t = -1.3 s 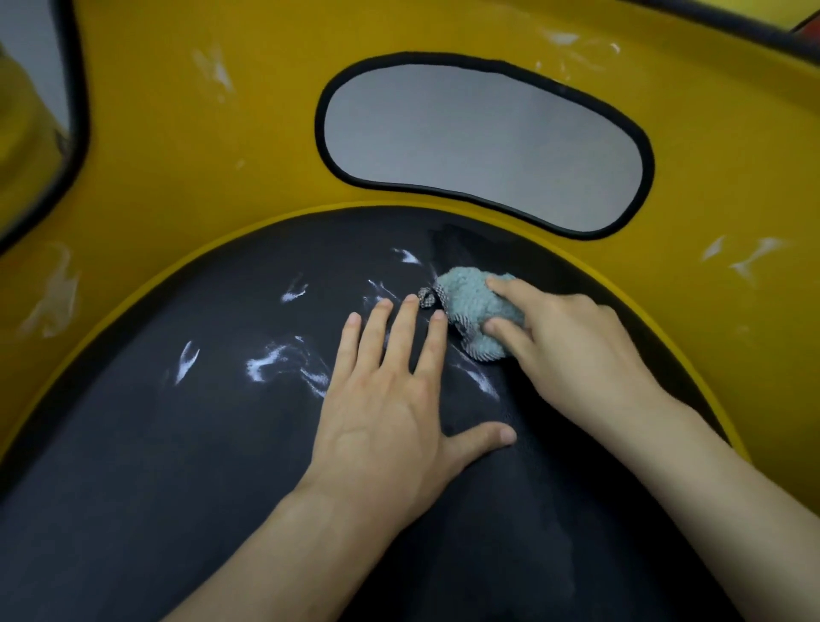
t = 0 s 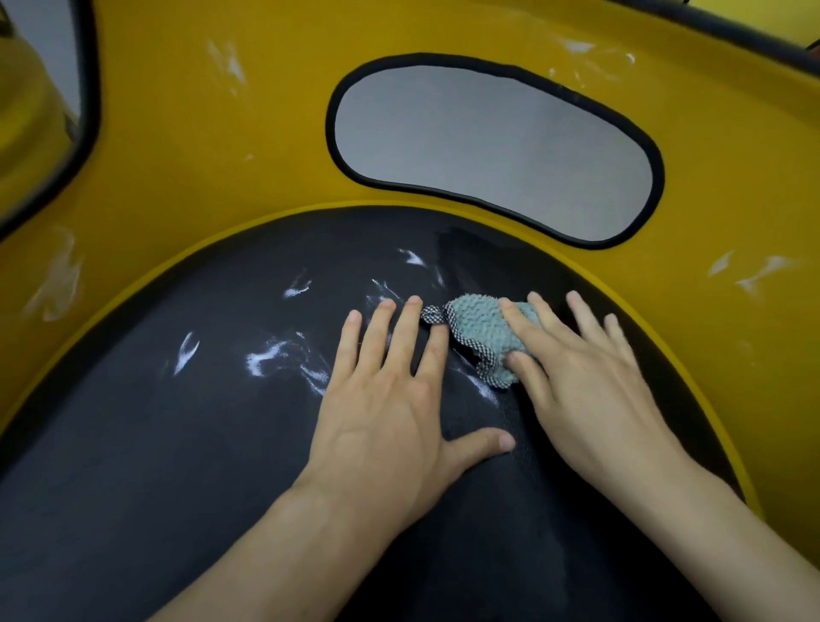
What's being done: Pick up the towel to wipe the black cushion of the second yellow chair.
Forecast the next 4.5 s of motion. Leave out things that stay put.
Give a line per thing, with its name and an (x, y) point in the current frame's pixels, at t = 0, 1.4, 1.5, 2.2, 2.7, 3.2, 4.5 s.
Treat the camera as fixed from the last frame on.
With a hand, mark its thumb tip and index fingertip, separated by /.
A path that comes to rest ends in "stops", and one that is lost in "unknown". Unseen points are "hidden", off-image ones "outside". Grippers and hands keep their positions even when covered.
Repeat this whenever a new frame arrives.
light blue-green towel: (487, 333) (420, 297) (382, 254) (385, 232) (387, 311) (381, 360) (357, 322)
left hand: (527, 429)/(450, 295) (490, 434)/(415, 358) (488, 431)/(421, 327) (390, 444)/(334, 325) (395, 432)/(330, 322) (390, 434)/(321, 325) (397, 455)/(339, 295)
right hand: (510, 351)/(506, 291) (451, 306)/(438, 250) (412, 266)/(399, 219) (415, 247)/(411, 209) (410, 324)/(405, 283) (405, 379)/(399, 326) (384, 341)/(374, 284)

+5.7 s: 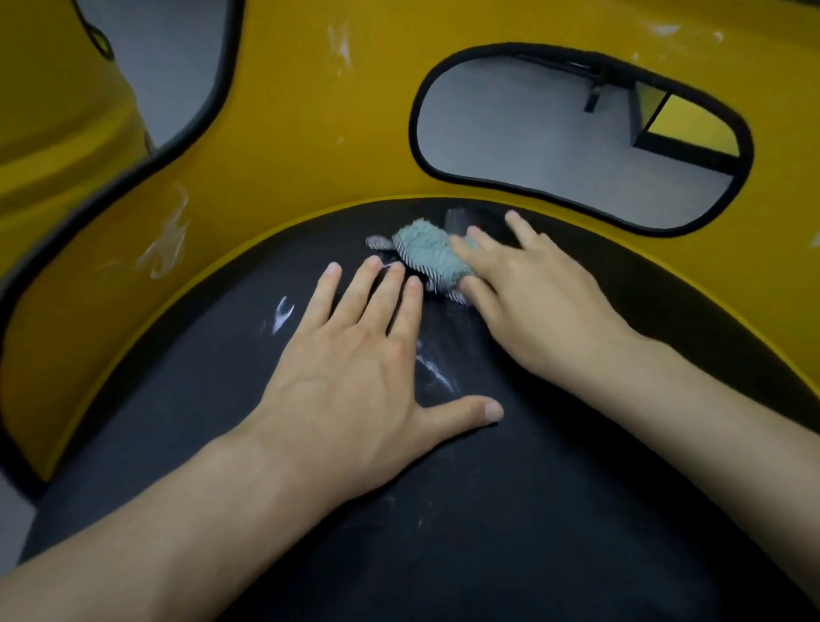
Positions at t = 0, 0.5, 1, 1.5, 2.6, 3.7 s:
light blue-green towel: (433, 255) (437, 220) (445, 300) (443, 226) (445, 246) (526, 387)
right hand: (460, 272)/(450, 227) (466, 235)/(460, 209) (474, 311)/(456, 259) (474, 239)/(460, 209) (470, 262)/(447, 225) (557, 408)/(494, 342)

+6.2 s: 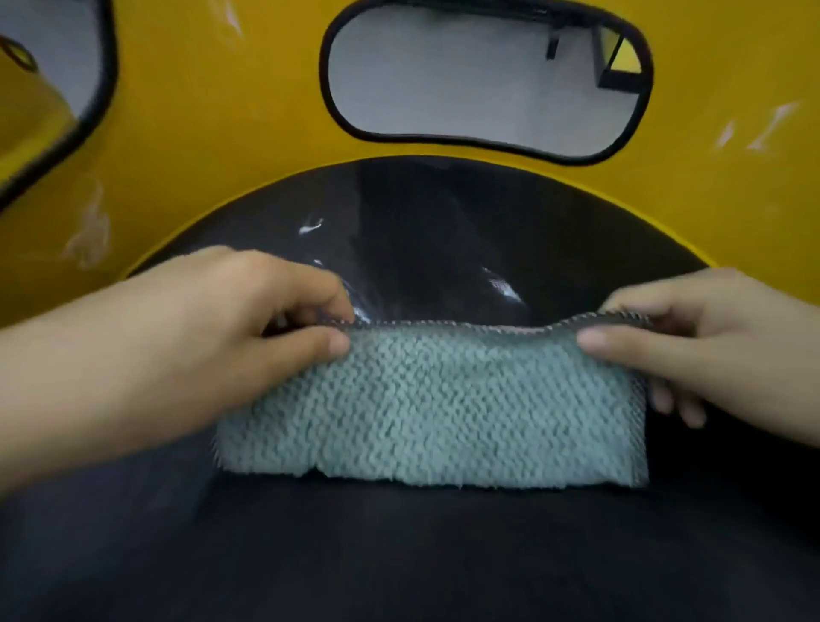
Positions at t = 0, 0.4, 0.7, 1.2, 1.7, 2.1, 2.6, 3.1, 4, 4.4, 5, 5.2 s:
light blue-green towel: (436, 404) (443, 406) (456, 407) (443, 329) (465, 412) (521, 350) (515, 338) (445, 224) (402, 270) (381, 200) (391, 193) (439, 188)
left hand: (367, 349)/(357, 355) (384, 465)/(394, 331) (397, 497)/(392, 391) (410, 229)/(472, 230) (382, 422)/(354, 297) (392, 418)/(338, 298) (376, 363)/(318, 257) (366, 359)/(305, 259) (263, 392)/(214, 257) (263, 392)/(206, 265) (250, 422)/(220, 274) (260, 401)/(214, 264)
right hand: (553, 335)/(566, 368) (526, 470)/(499, 360) unknown

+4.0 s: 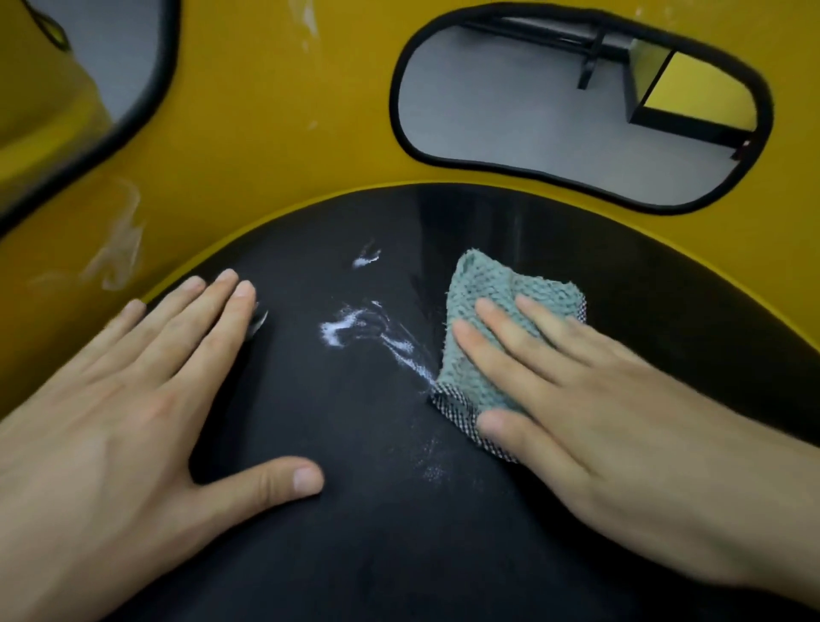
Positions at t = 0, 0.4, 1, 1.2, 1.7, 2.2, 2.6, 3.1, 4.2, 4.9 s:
light blue-green towel: (502, 340) (445, 233) (455, 227) (506, 225) (465, 212) (424, 229) (349, 269) (399, 230) (360, 265) (387, 239)
left hand: (313, 469)/(259, 288) (311, 465)/(248, 295) (278, 481)/(260, 303) (301, 470)/(257, 294) (315, 477)/(240, 248) (331, 481)/(242, 250) (334, 472)/(246, 248) (323, 470)/(229, 247) (321, 471)/(222, 241) (322, 415)/(231, 273)
right hand: (489, 407)/(463, 296) (431, 241)/(433, 185) (443, 241)/(457, 189) (497, 237)/(510, 192) (448, 222)/(462, 180) (427, 249)/(413, 195) (350, 297)/(337, 236) (396, 259)/(384, 204) (354, 287)/(348, 207) (363, 250)/(394, 179)

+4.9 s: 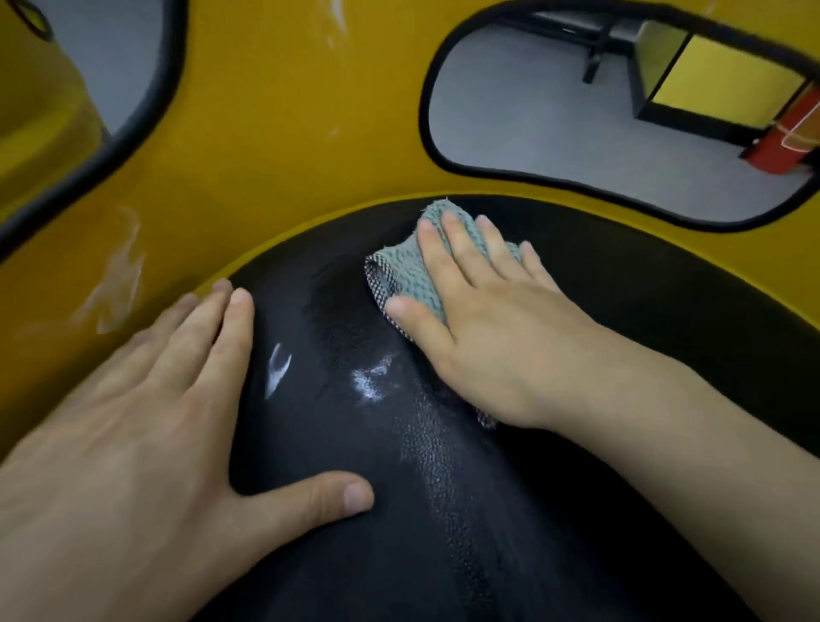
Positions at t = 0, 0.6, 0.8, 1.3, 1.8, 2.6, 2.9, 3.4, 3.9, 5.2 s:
light blue-green towel: (423, 267) (404, 259) (429, 298) (459, 388) (428, 294) (439, 366) (477, 232) (338, 302) (548, 266) (409, 405)
left hand: (360, 480)/(244, 303) (362, 532)/(160, 288) (380, 495)/(185, 306) (415, 500)/(214, 279) (377, 511)/(210, 287) (367, 527)/(209, 290) (364, 530)/(206, 288) (375, 553)/(213, 291) (367, 541)/(212, 293) (367, 525)/(215, 298)
right hand: (399, 282)/(429, 196) (367, 285)/(398, 207) (394, 342)/(420, 247) (432, 472)/(441, 382) (401, 328)/(421, 243) (424, 423)/(417, 305) (461, 251)/(471, 198) (338, 341)/(328, 256) (587, 192)/(569, 152) (455, 427)/(404, 318)

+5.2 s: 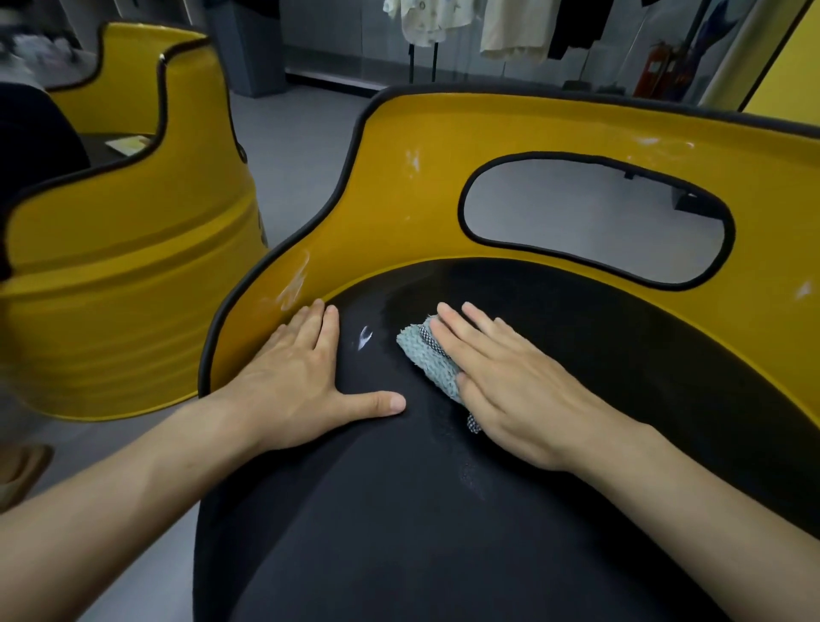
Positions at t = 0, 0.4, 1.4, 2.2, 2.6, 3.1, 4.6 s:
light blue-green towel: (433, 355) (446, 358) (412, 363) (415, 350) (414, 277) (405, 294) (424, 266)
right hand: (457, 368)/(435, 310) (464, 391)/(446, 334) (427, 384)/(408, 337) (433, 373)/(415, 326) (423, 292)/(415, 267) (415, 308)/(405, 278) (429, 278)/(424, 255)

